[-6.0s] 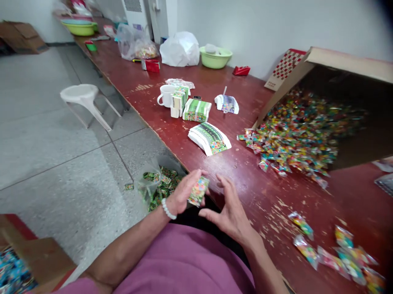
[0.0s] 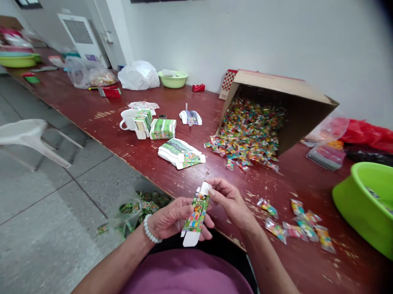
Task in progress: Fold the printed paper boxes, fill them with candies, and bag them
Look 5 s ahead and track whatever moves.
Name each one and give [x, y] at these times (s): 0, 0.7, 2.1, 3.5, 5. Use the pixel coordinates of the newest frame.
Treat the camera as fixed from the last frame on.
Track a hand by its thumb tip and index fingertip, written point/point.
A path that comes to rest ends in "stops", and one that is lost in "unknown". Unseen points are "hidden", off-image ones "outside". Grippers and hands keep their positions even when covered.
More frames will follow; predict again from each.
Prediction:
green printed paper box: [196, 214] [203, 214] [198, 215] [208, 218] [201, 215]
left hand: [194, 209]/[211, 211] [204, 208]/[213, 221] [212, 224]/[208, 222] [209, 205]/[209, 202] [204, 193]/[211, 196]
right hand: [208, 190]/[206, 185] [208, 206]/[208, 198] [209, 211]/[213, 207] [214, 199]/[215, 197] [211, 199]/[205, 195]

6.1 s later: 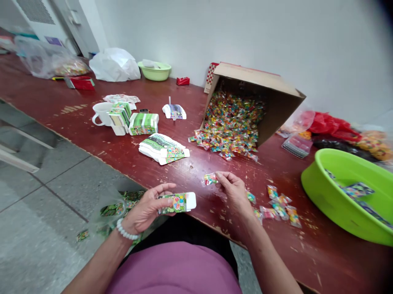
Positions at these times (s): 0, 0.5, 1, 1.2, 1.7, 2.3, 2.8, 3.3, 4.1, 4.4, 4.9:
green printed paper box: [177, 203] [173, 201] [189, 213] [191, 211] [180, 214] [181, 216] [174, 219] [168, 216] hidden hidden hidden
green printed paper box: [175, 154] [175, 154] [175, 154] [175, 154] [175, 154] [175, 154] [175, 154] [175, 154] [176, 154] [186, 146] [174, 202]
wrapped colorful candy: [210, 179] [207, 189] [196, 200] hidden hidden hidden hidden hidden hidden hidden hidden
left hand: [177, 200]/[176, 186] [175, 202]/[176, 192] [194, 222]/[193, 207] [197, 220]/[200, 204] [184, 194]/[192, 200] [185, 193]/[194, 195] [183, 195]/[193, 200] [167, 190]/[179, 197] [129, 188]/[127, 179] [128, 181]/[128, 170] [153, 188]/[171, 211]
right hand: [217, 173]/[215, 177] [214, 182]/[214, 186] [200, 194]/[200, 196] [211, 187]/[210, 187] [189, 205]/[189, 203] [189, 204]/[189, 206] [182, 213]/[181, 209] [166, 226]/[165, 197] [179, 154]/[186, 152] [185, 161]/[185, 162] [192, 196]/[194, 203]

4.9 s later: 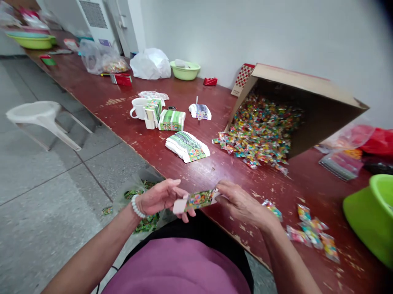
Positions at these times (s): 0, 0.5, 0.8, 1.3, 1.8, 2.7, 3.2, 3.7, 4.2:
green printed paper box: [199, 199] [193, 220] [195, 222] [199, 219] [200, 223] [209, 201] [207, 205] [204, 215] [197, 216]
left hand: [183, 182]/[196, 207] [192, 222]/[210, 230] [187, 228]/[212, 229] [200, 229]/[217, 228] [206, 231]/[212, 240] [215, 211]/[213, 202] [208, 204]/[205, 189] [207, 206]/[208, 204] [200, 190]/[212, 193]
right hand: [217, 197]/[218, 204] [211, 199]/[200, 189] [215, 194]/[208, 181] [208, 211]/[208, 200] [211, 215]/[211, 215] [216, 197]/[215, 208] [218, 198]/[214, 192] [214, 202]/[215, 192] [213, 205]/[209, 205]

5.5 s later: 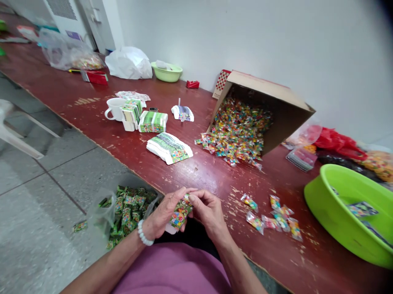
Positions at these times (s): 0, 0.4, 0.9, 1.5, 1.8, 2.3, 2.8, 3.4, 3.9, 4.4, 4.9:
green printed paper box: [181, 213] [181, 212] [180, 189] [161, 227] [156, 231] [164, 210] [179, 211] [176, 210] [175, 211] [174, 213] [177, 215]
wrapped colorful candy: hidden hidden [217, 154] [209, 173] [207, 175] [205, 180] [188, 199] hidden hidden hidden hidden
left hand: [187, 190]/[197, 192] [188, 191]/[195, 189] [187, 182]/[183, 175] [159, 223]/[159, 213] [157, 234]/[159, 230] [171, 211]/[175, 203] [188, 212]/[191, 203] [181, 189]/[188, 196] [181, 194]/[186, 182] [182, 191]/[190, 189] [185, 192]/[194, 191]
right hand: [190, 197]/[189, 203] [190, 199]/[186, 202] [218, 158]/[217, 151] [210, 172]/[212, 169] [207, 173]/[212, 171] [211, 177]/[213, 175] [197, 195]/[191, 196] [191, 200]/[193, 195] [183, 202]/[186, 192] [184, 203]/[183, 205] [185, 205]/[183, 205]

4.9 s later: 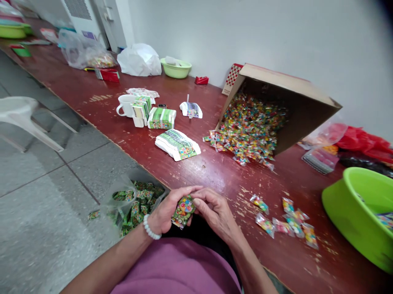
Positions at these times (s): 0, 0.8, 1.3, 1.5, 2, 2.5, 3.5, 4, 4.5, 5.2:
green printed paper box: [184, 211] [154, 200] hidden hidden hidden hidden hidden hidden hidden hidden
green printed paper box: [187, 150] [187, 150] [187, 150] [187, 150] [185, 151] [189, 199] [186, 206] [194, 200] [189, 210] [183, 209]
left hand: [192, 189]/[201, 189] [155, 181]/[161, 183] unknown
right hand: [192, 202]/[190, 202] [177, 209]/[183, 186] [183, 199]/[183, 190] [182, 199]/[182, 191] [183, 198]/[181, 191] [201, 189]/[199, 185] [195, 199]/[190, 199] [202, 193]/[203, 184] [200, 195]/[202, 187] [197, 198]/[194, 200]

